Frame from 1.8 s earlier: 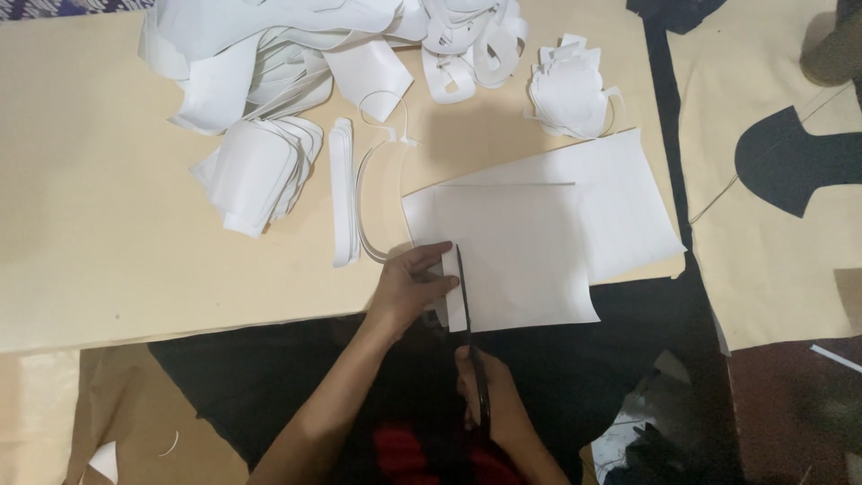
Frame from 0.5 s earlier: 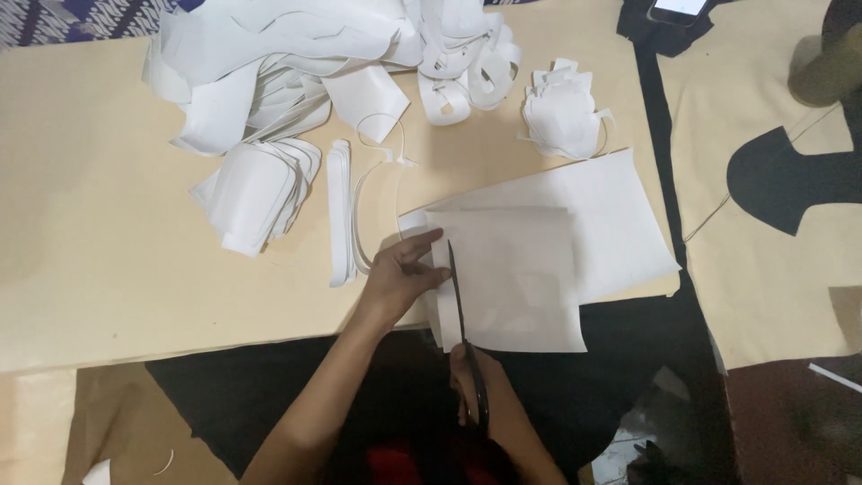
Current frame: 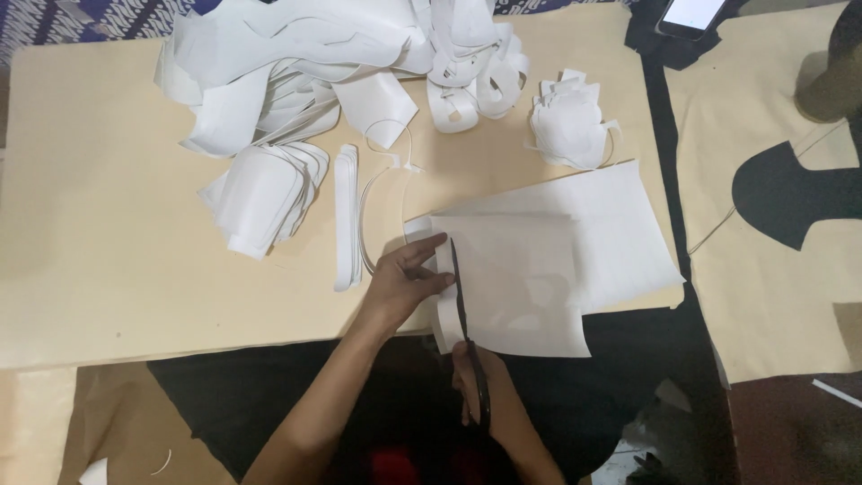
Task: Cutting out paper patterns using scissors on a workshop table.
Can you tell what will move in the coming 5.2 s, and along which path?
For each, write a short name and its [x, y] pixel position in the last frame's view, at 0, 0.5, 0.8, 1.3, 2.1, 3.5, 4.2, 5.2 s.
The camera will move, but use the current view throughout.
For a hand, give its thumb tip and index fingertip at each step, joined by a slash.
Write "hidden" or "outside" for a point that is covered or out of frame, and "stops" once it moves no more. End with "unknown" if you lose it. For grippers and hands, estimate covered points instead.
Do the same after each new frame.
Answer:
black scissors: [469, 341] [472, 327] [471, 321] [468, 325] [472, 320] [506, 332] [496, 332] [495, 343]
narrow white paper strip: [447, 296] [449, 291] [447, 290] [443, 294] [418, 304] [426, 255] [432, 228] [446, 197]
left hand: [452, 280]/[445, 237] [452, 274]/[444, 227] [452, 274]/[444, 228] [444, 233]/[444, 252] [448, 242]/[441, 262] [484, 264]/[485, 244] [494, 256]/[484, 241] [482, 251]/[470, 216]
right hand: [455, 334]/[449, 376] [454, 312]/[454, 346] [454, 312]/[452, 338] [476, 416]/[503, 412] [467, 322]/[455, 358] [520, 349]/[480, 377] [495, 363]/[471, 367] [479, 360]/[481, 370]

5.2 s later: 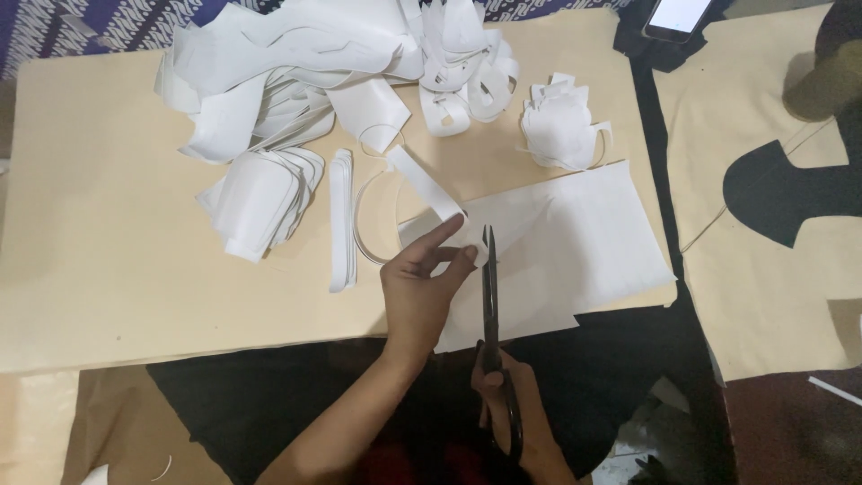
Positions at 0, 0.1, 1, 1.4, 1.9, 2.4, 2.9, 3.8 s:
narrow white paper strip: [438, 199] [444, 199] [465, 202] [471, 202] [468, 205] [470, 206] [466, 202] [467, 211]
left hand: [473, 251]/[462, 218] [473, 252]/[461, 216] [475, 258]/[473, 210] [482, 274]/[481, 212] [481, 275]/[479, 209] [478, 269]/[481, 209] [476, 260]/[477, 193] [478, 265]/[476, 186]
right hand: [475, 362]/[478, 372] [477, 360]/[478, 374] [442, 378]/[454, 380] [481, 388]/[516, 400] [495, 435]/[516, 441] [509, 410]/[491, 420] [472, 418]/[497, 425] [503, 406]/[525, 413]

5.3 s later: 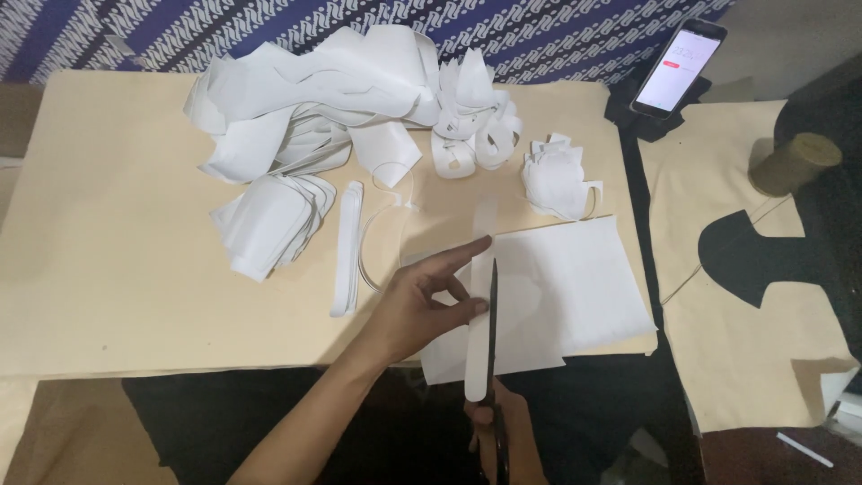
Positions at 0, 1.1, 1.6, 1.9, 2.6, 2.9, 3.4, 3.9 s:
black scissors: [492, 377] [491, 369] [494, 362] [494, 360] [497, 362] [487, 362] stops
narrow white paper strip: [480, 294] [482, 305] [486, 323] [486, 324] [487, 338] [457, 347] [472, 333] [438, 333]
left hand: [485, 307]/[490, 244] [485, 305]/[487, 235] [490, 325]/[493, 250] [489, 325]/[495, 251] [495, 343]/[503, 265] [488, 281]/[478, 284] [486, 296]/[468, 310] [484, 281]/[479, 303]
right hand: [495, 438]/[517, 451] [481, 474]/outside [482, 430]/[493, 438] [480, 449]/[493, 457] [499, 434]/[504, 438] [473, 435]/[480, 436] [462, 410]/[455, 407] [475, 397]/[470, 392]

